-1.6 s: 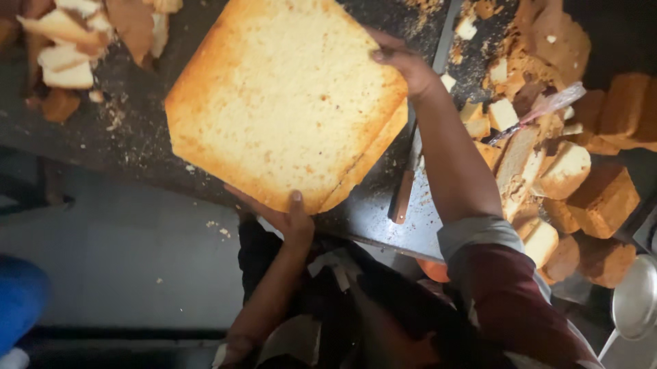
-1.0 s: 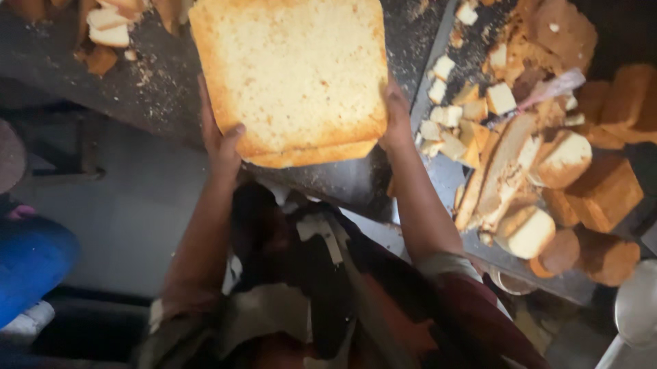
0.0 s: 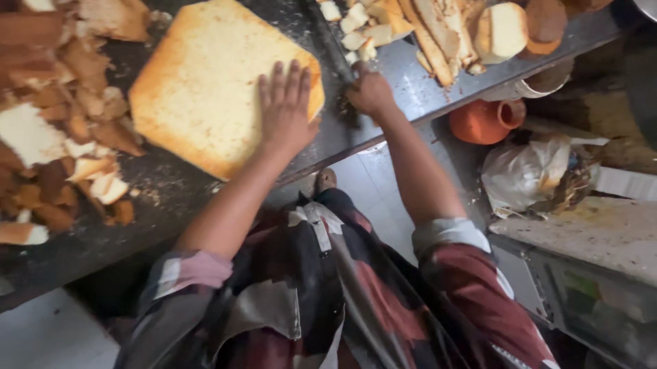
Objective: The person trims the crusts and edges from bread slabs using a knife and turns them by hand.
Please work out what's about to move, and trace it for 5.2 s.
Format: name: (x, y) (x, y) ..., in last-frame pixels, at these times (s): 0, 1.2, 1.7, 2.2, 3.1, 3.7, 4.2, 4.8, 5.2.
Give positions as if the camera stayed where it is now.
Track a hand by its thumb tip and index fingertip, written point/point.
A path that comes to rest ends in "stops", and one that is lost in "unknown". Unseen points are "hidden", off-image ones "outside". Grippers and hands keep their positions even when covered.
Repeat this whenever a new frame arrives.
long knife with wooden handle: (337, 55) (310, 85) (341, 100) (335, 97) (333, 126) (325, 117) (339, 104) (324, 115) (341, 50)
left hand: (318, 119)/(305, 65) (316, 115)/(302, 72) (324, 110)/(311, 69) (323, 101)/(316, 63) (321, 98)/(313, 65) (324, 98)/(317, 63) (322, 100)/(316, 64) (315, 108)/(308, 75) (154, 161)/(104, 169)
right hand: (353, 89)/(360, 67) (350, 146)/(347, 117) (354, 161)/(357, 137) (339, 152)/(344, 123) (324, 183)/(335, 157) (317, 167)/(329, 142) (333, 162)/(344, 136) (344, 172)/(343, 146) (338, 81)/(343, 53)

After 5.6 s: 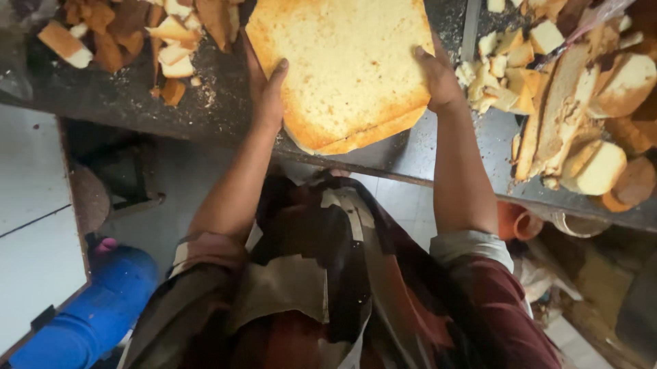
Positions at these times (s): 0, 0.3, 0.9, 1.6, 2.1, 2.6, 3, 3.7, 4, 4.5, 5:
stack of large golden bread slabs: (341, 68) (358, 58) (383, 90) stops
long knife with wooden handle: (468, 43) (468, 43) (469, 108) (496, 148) (494, 147) (475, 156) (494, 148) (453, 172) (486, 154) (481, 137) (470, 151)
left hand: (287, 65)/(246, 30) (311, 35)/outside (265, 90)/(258, 53) (447, 136)/(463, 95) (452, 129)/(469, 95) (451, 130)/(469, 94) (457, 121)/(463, 78) (449, 121)/(460, 80) (449, 118)/(456, 78) (447, 114)/(437, 72) (453, 115)/(449, 73)
right hand: (418, 52)/(415, 27) (416, 101)/(424, 80) (457, 138)/(472, 126) (418, 184)/(439, 162) (424, 177)/(445, 158) (421, 191)/(435, 173) (440, 193)/(454, 175) (437, 230)/(442, 212) (461, 203)/(467, 185) (480, 190)/(481, 172) (477, 214)/(477, 195)

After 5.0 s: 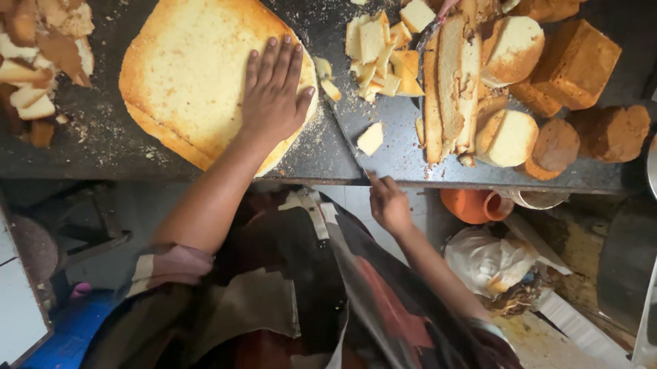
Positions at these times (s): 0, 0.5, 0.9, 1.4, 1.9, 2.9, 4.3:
stack of large golden bread slabs: (216, 82) (216, 82) (216, 82) (216, 82) (216, 82) (208, 17) (213, 57)
long knife with wooden handle: (339, 123) (334, 118) (328, 132) (321, 113) (333, 119) (355, 78) (309, 107)
left hand: (310, 89)/(294, 47) (313, 89)/(302, 46) (313, 91)/(302, 45) (319, 96)/(321, 53) (325, 103)/(326, 55) (176, 85)/(137, 50) (299, 122)/(298, 72)
right hand: (372, 188)/(368, 168) (350, 175)/(349, 155) (342, 200)/(342, 179) (305, 175)/(315, 152) (319, 171)/(328, 152) (298, 42)/(319, 23) (314, 186)/(316, 159)

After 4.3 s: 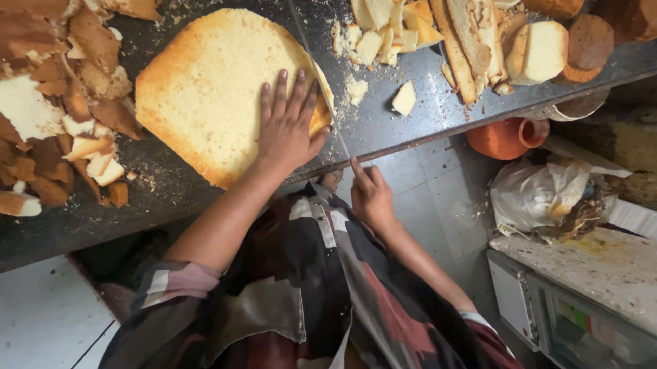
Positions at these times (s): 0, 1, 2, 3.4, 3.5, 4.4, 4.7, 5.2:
long knife with wooden handle: (331, 111) (351, 113) (352, 117) (344, 70) (344, 70) (339, 53) (322, 68) (327, 76)
left hand: (326, 128)/(311, 82) (336, 133)/(327, 88) (349, 127)/(346, 85) (197, 118)/(140, 92) (234, 109)/(186, 67) (311, 73)/(292, 31) (311, 71)/(290, 30) (309, 66)/(291, 26)
right hand: (358, 182)/(352, 157) (356, 176)/(356, 153) (353, 178)/(354, 152) (338, 82)/(343, 65) (339, 124)/(357, 96) (357, 118)/(356, 86) (355, 141)/(349, 112) (360, 145)/(352, 118)

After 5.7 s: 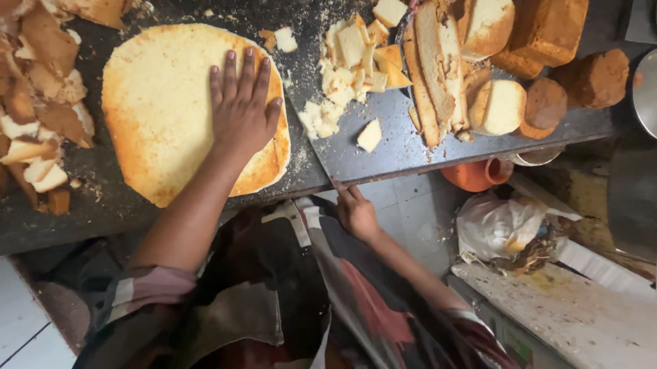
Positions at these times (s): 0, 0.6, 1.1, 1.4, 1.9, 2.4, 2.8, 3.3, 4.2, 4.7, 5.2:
stack of large golden bread slabs: (196, 113) (196, 113) (196, 113) (196, 113) (231, 96) (216, 102) (220, 102) (227, 128) (234, 135) (233, 125) (230, 108)
long knife with wooden handle: (307, 138) (305, 90) (329, 131) (340, 99) (351, 103) stops
small pale wedge of bread: (370, 135) (370, 135) (370, 135) (382, 122) (383, 113) stops
left hand: (279, 100)/(263, 60) (294, 95)/(277, 60) (293, 104)/(274, 68) (222, 121)/(183, 78) (167, 122)/(134, 85) (194, 156)/(152, 157) (178, 184)/(152, 176) (256, 224)/(258, 212) (253, 207)/(259, 206) (170, 178)/(133, 164) (176, 141)/(147, 115)
right hand: (337, 200)/(333, 178) (340, 143)/(332, 117) (373, 192)/(367, 171) (354, 148)/(363, 133) (290, 93)/(298, 64) (255, 59)/(243, 25) (336, 137)/(341, 129) (311, 147)/(313, 132) (305, 165)/(301, 155) (311, 144)/(326, 127) (316, 112)/(323, 88)

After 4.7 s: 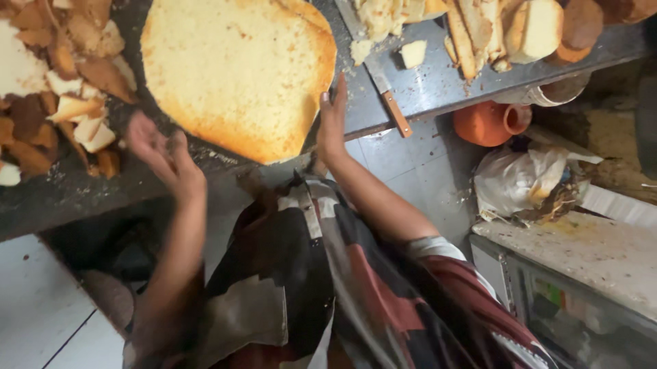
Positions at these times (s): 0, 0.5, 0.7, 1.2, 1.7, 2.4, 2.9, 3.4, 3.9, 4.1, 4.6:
stack of large golden bread slabs: (239, 72) (234, 45) (222, 45) (210, 24) stops
long knife with wooden handle: (368, 53) (368, 53) (368, 53) (354, 49) (355, 45) (305, 26) (311, 27) (320, 42) (320, 53) (305, 41) (349, 34)
left hand: (179, 134)/(140, 121) (181, 95)/(149, 70) (162, 84)/(133, 60) (240, 80)/(215, 41) (304, 31)/outside (303, 26)/outside (302, 23)/outside (297, 25)/outside (292, 26)/outside (289, 25)/outside (294, 21)/outside
right hand: (323, 94)/(338, 76) (328, 55)/(334, 29) (312, 94)/(322, 68) (375, 91)/(381, 66) (359, 84)/(361, 71) (322, 85)/(320, 52) (330, 82)/(327, 51) (358, 96)/(351, 68) (362, 97)/(349, 69) (349, 81)/(339, 57) (384, 68)/(376, 48)

